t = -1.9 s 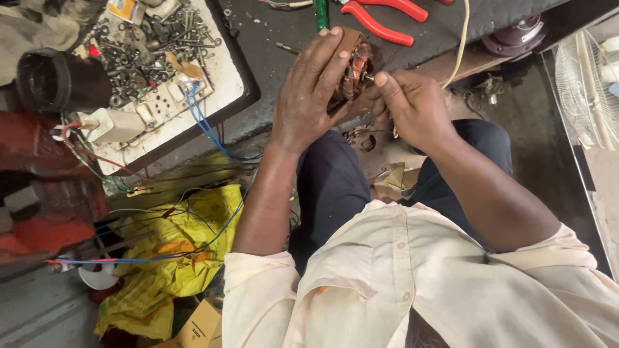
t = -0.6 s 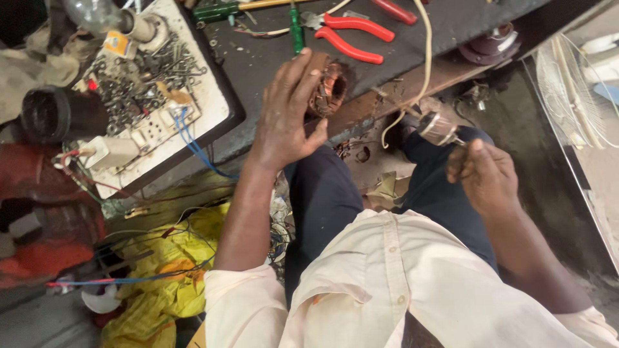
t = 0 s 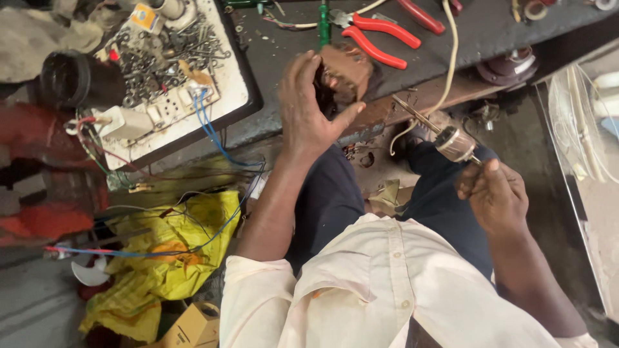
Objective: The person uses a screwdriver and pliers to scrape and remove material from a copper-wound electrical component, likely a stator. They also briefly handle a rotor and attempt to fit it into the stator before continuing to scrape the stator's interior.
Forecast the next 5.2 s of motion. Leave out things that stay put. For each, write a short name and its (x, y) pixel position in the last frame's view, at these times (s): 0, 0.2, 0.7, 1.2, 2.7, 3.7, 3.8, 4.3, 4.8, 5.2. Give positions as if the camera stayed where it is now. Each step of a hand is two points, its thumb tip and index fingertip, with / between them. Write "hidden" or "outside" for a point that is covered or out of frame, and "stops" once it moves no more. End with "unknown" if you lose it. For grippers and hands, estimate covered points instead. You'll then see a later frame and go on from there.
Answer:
rusty copper-wound stator: (345, 73) (345, 75) (347, 78) (351, 85) (338, 66) (346, 79) (349, 80) (354, 84) (350, 84) (348, 79)
metal rotor with shaft: (455, 144) (456, 125) (362, 23) (369, 29) (370, 27) (379, 29) stops
left hand: (361, 104)/(316, 58) (355, 106)/(310, 63) (344, 111)/(314, 74) (353, 106)/(324, 62) (326, 74)/(307, 43) (336, 87)/(322, 52) (349, 101)/(327, 53) (348, 111)/(331, 50) (358, 112)/(325, 58) (356, 108)/(323, 54)
right hand: (497, 164)/(477, 181) (498, 146)/(473, 161) (403, 26)/(404, 30) (401, 33)/(402, 30) (399, 31)/(402, 30) (408, 33)/(412, 33) stops

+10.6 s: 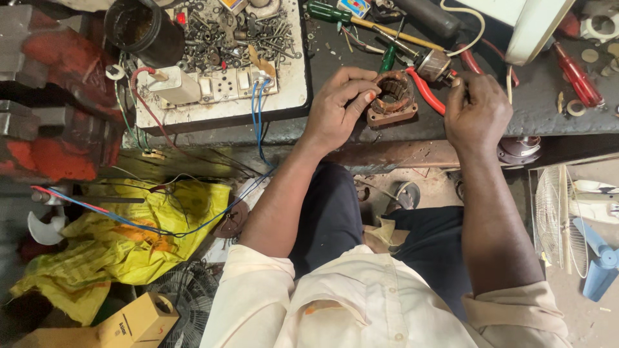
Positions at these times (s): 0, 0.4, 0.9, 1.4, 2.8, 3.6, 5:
rusty copper-wound stator: (392, 99) (389, 97) (391, 95) (392, 93) (397, 107) (400, 112) (391, 100)
metal rotor with shaft: (433, 66) (434, 64) (435, 62) (434, 61) (434, 65) (433, 40) (401, 33)
left hand: (373, 94)/(376, 87) (374, 91)/(376, 86) (374, 90)/(377, 85) (387, 114)/(372, 60) (393, 145)/(390, 83) (391, 147)/(396, 88) (387, 135)/(386, 75)
right hand: (461, 84)/(461, 84) (462, 82)/(460, 82) (463, 81)/(461, 82) (462, 82)/(461, 81) (434, 90)/(454, 63) (426, 64)/(446, 34) (417, 91)/(427, 86)

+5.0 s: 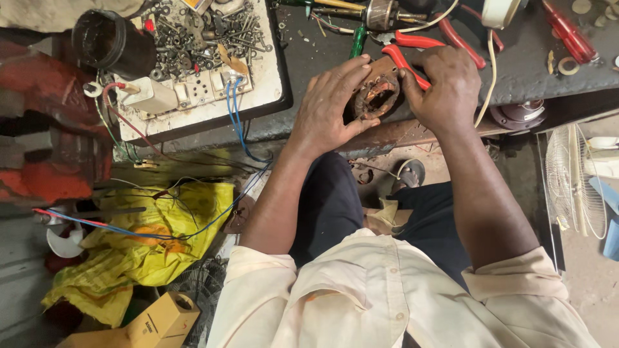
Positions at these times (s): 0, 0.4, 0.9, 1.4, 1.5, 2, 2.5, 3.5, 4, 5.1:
rusty copper-wound stator: (375, 91) (381, 94) (381, 92) (378, 89) (379, 88) (378, 87) (381, 85) (389, 82) (384, 83) (376, 91)
left hand: (377, 127)/(366, 66) (378, 124)/(374, 77) (373, 119)/(377, 82) (376, 115)/(376, 95) (375, 115)/(370, 97) (375, 117)/(365, 99) (374, 115)/(360, 96) (385, 110)/(379, 82) (385, 108)/(361, 112) (380, 125)/(359, 68)
right hand: (406, 75)/(416, 68) (410, 74)/(419, 69) (410, 75)/(420, 70) (412, 75)/(418, 67) (413, 74)/(419, 66) (415, 75)/(420, 64) (416, 75)/(424, 66) (421, 77)/(427, 68) (430, 74)/(434, 62) (412, 79)/(423, 78)

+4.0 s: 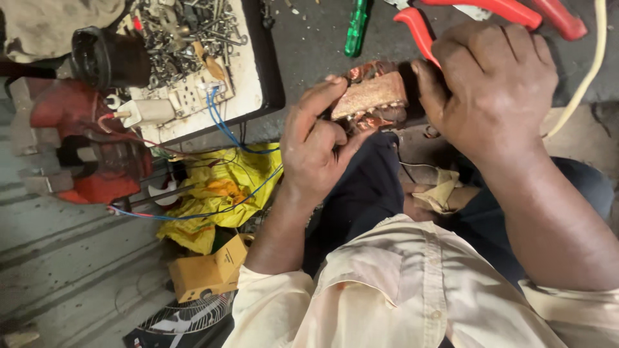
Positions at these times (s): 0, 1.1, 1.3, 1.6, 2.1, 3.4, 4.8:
rusty copper-wound stator: (370, 98) (353, 114) (354, 113) (357, 109) (343, 81) (348, 83) (362, 98)
left hand: (372, 128)/(335, 139) (366, 150)/(324, 90) (362, 150)/(324, 81) (364, 142)/(326, 72) (366, 117)/(307, 46) (370, 125)/(314, 50) (374, 146)/(334, 64)
right hand: (442, 77)/(445, 63) (418, 83)/(430, 85) (417, 86)/(426, 83) (423, 85)/(426, 78) (423, 89)/(424, 82) (425, 87)/(432, 83) (415, 91)/(426, 87)

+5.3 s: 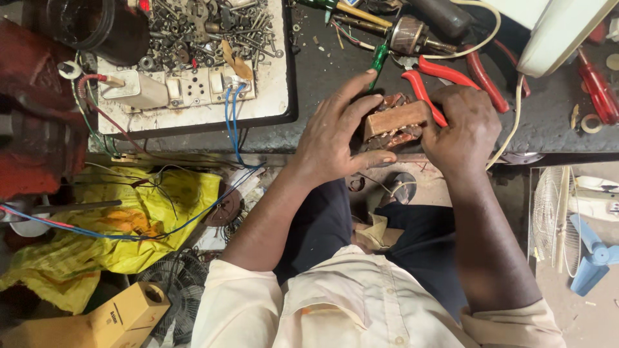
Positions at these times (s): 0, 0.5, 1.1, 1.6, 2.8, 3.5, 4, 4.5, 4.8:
rusty copper-wound stator: (395, 123) (385, 133) stops
metal rotor with shaft: (408, 36) (413, 40) (417, 15) (389, 199) (391, 234) (399, 241) (404, 259) (409, 269) (409, 270)
left hand: (392, 162)/(377, 95) (399, 90)/(405, 37) (406, 37)/outside (381, 218)/(383, 175) (386, 242)/(382, 215) (388, 259)/(389, 225) (376, 258)/(382, 229) (380, 266)/(384, 242) (380, 266)/(384, 239)
right hand: (427, 108)/(435, 104) (424, 105)/(435, 103) (424, 111)/(435, 104) (456, 257)/(487, 220) (410, 259)/(414, 248) (416, 262)/(423, 254) (428, 271)/(434, 274) (433, 279)/(440, 282) (435, 280)/(440, 282)

